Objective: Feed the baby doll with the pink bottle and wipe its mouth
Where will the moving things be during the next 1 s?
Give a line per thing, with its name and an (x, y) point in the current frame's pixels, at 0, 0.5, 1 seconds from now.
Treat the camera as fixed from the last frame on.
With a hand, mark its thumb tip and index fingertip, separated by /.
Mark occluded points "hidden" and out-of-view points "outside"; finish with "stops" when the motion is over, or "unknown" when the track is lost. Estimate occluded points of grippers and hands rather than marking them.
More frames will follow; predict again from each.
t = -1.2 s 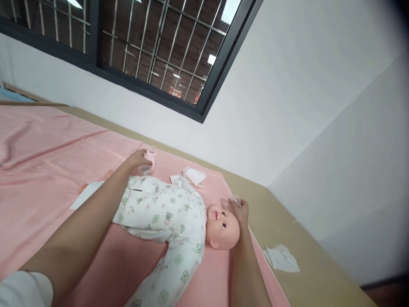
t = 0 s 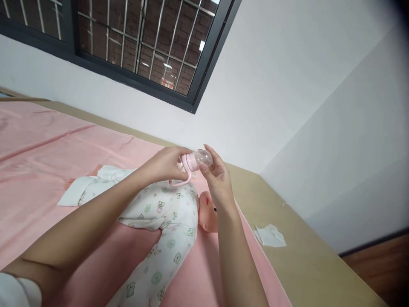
right hand: (201, 162)/(205, 145) (198, 162)/(202, 147) (191, 164)/(198, 150)

